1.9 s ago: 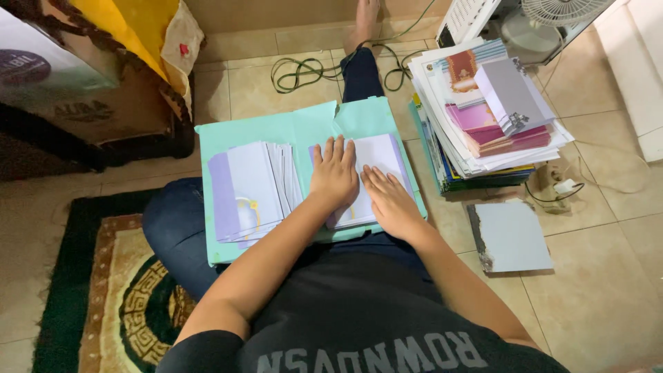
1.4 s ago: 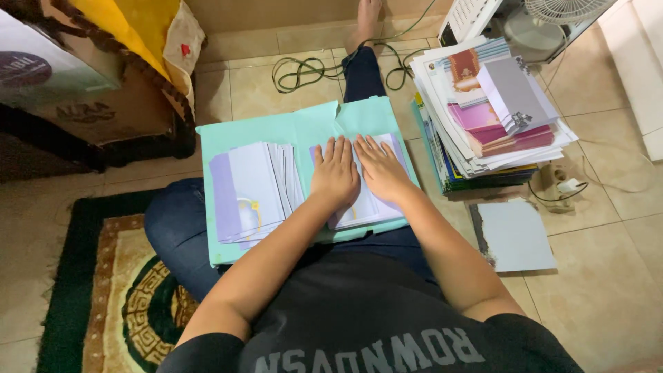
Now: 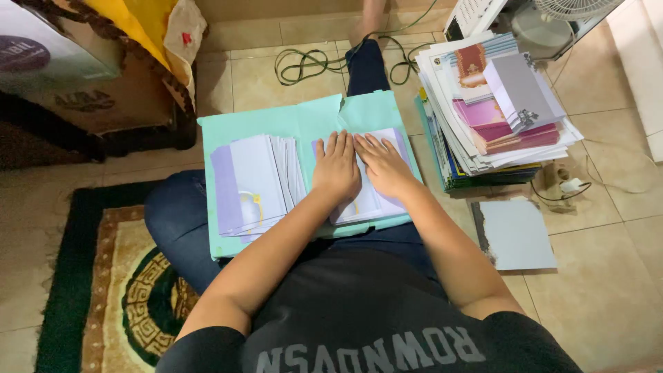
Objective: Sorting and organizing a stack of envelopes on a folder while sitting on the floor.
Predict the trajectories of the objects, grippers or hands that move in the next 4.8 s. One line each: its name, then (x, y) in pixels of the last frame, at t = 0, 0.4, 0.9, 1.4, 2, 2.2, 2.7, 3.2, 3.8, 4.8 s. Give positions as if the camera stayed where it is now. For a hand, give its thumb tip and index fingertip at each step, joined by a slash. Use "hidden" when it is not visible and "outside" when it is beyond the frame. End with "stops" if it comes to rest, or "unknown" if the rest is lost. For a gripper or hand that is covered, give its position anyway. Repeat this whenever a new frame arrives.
lavender envelope sheet: (344, 179) (344, 181) (344, 180) (342, 180) (341, 181) (342, 181) (341, 180) (341, 180) (341, 180) (321, 192)
left hand: (354, 159)/(350, 137) (353, 160)/(350, 137) (351, 158)/(348, 137) (351, 157)/(347, 136) (350, 159)/(346, 136) (350, 159)/(345, 137) (350, 159)/(345, 136) (350, 158)/(344, 137) (349, 158)/(344, 137) (321, 241)/(349, 212)
right hand: (368, 165)/(352, 141) (378, 198)/(362, 174) (369, 172)/(360, 145) (371, 172)/(355, 147) (378, 197)/(359, 171) (369, 167)/(351, 143) (377, 195)/(368, 169) (366, 170)/(358, 146) (360, 156)/(353, 133) (384, 184)/(377, 163)

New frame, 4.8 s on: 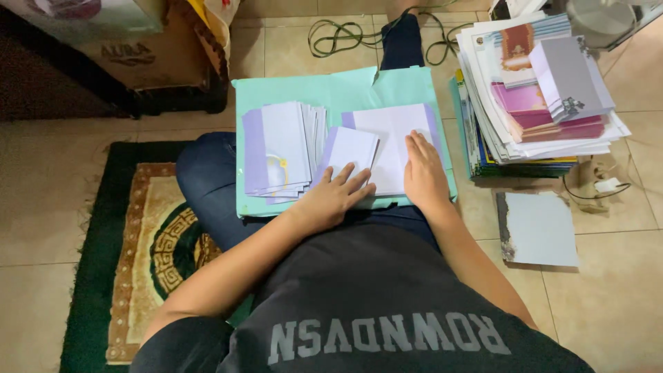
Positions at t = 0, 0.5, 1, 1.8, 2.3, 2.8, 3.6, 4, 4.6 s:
stack of folded lavender envelopes: (282, 148) (282, 148) (282, 148) (284, 147) (246, 153) (318, 127) (397, 171) (393, 193) (401, 142)
lavender envelope sheet: (347, 161) (279, 134) (280, 144) hidden hidden hidden hidden hidden hidden
left hand: (342, 210)/(373, 183) (292, 175)/(306, 149) (286, 173)/(281, 154) (246, 148)/(235, 142) (248, 162)/(232, 153) (316, 152)/(303, 140) (356, 158)/(348, 126) (354, 192)/(349, 157) (356, 147)/(356, 117)
right hand: (411, 159)/(406, 137) (409, 157)/(407, 137) (409, 157)/(406, 137) (320, 140)/(323, 128) (286, 160)/(278, 141) (361, 140)/(365, 132) (430, 164)/(439, 152) (415, 199)/(431, 178) (422, 147)/(436, 131)

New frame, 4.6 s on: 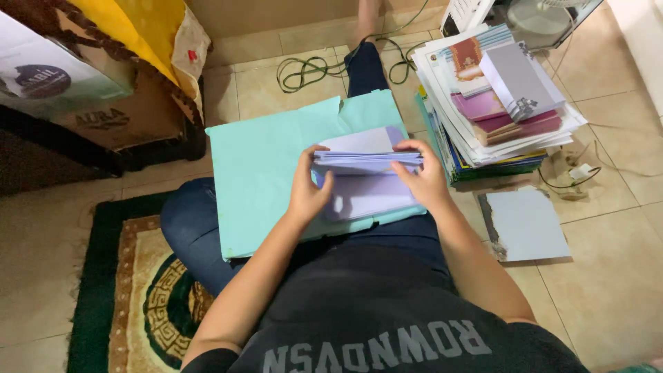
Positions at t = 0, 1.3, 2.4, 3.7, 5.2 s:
left hand: (329, 173)/(323, 145) (336, 171)/(299, 131) (332, 175)/(344, 151) (346, 176)/(340, 165) (338, 173)/(336, 164)
right hand: (391, 164)/(401, 146) (403, 167)/(428, 127) (401, 168)/(403, 135) (400, 172)/(403, 161) (396, 163)/(394, 154)

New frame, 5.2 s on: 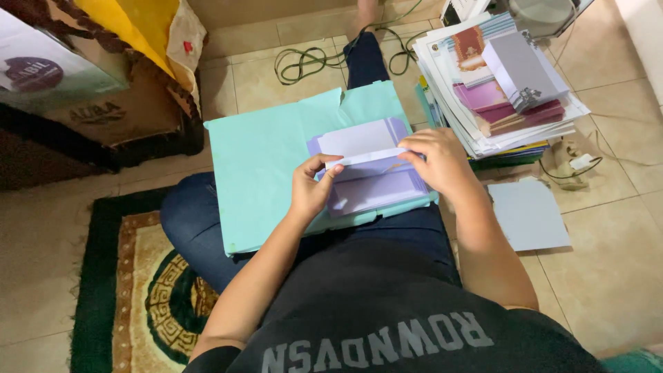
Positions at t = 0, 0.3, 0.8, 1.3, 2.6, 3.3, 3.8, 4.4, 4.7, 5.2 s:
stack of folded lavender envelopes: (369, 163) (376, 162) (379, 164) (366, 173) (243, 130) stops
left hand: (343, 166)/(340, 158) (345, 168)/(343, 160) (348, 176)/(347, 167) (332, 171)/(328, 163) (223, 135)/(208, 130) (318, 266)/(296, 269) (323, 258)/(313, 268) (299, 262)/(289, 270) (255, 219)/(245, 230) (359, 152)/(347, 140)
right hand: (401, 156)/(399, 146) (415, 156)/(414, 145) (421, 162)/(423, 151) (410, 160)/(411, 147) (379, 166)/(373, 166) (418, 271)/(444, 270) (434, 239)/(446, 244) (400, 223)/(414, 230) (388, 229)/(403, 248) (407, 162)/(412, 167)

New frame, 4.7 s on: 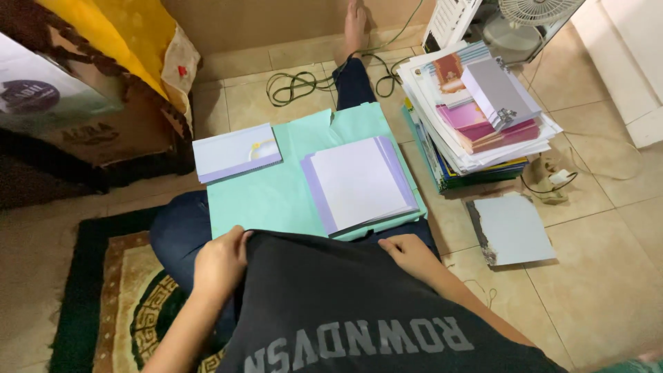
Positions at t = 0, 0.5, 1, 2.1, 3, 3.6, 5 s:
stack of unfolded purple-edged sheets: (359, 185) (361, 180) (359, 185) (376, 194) (378, 159) (377, 161) (366, 178)
left hand: (249, 235)/(239, 246) (350, 168)/(338, 157) (361, 166)/(343, 148) (334, 170)/(311, 146) (338, 175)/(343, 145) (345, 169)/(335, 158) (370, 192)/(368, 166)
right hand: (380, 241)/(396, 261) (396, 176)/(402, 181) (387, 186)/(394, 179) (408, 204)/(409, 207) (413, 165)/(441, 130) (405, 173)/(416, 148) (388, 174)/(394, 165)

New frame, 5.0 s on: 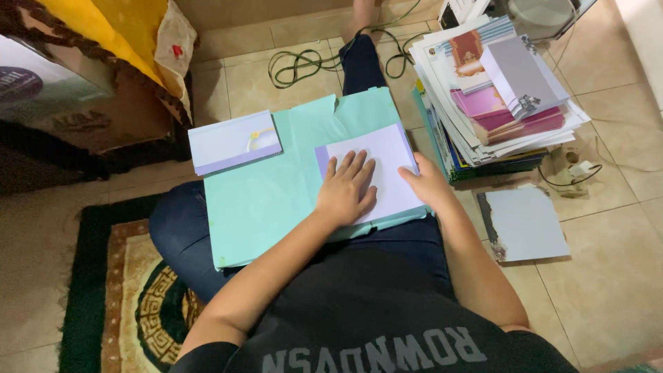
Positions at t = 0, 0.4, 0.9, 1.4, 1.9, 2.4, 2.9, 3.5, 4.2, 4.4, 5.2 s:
lavender envelope sheet: (370, 175) (370, 172) (359, 177) (356, 177) (352, 179) stops
left hand: (374, 189)/(373, 161) (376, 188)/(370, 159) (371, 172)/(366, 160) (369, 177)/(370, 164) (362, 179)/(344, 136) (366, 168)/(370, 143) (360, 164)/(355, 141) stops
right hand: (395, 170)/(402, 160) (401, 174)/(408, 149) (381, 185)/(371, 172) (385, 213)/(380, 193) (384, 186)/(371, 162) (380, 191)/(367, 167) (376, 181)/(364, 155) (367, 169)/(359, 144) (371, 167)/(359, 142) (379, 197)/(368, 171) (381, 198)/(368, 171)

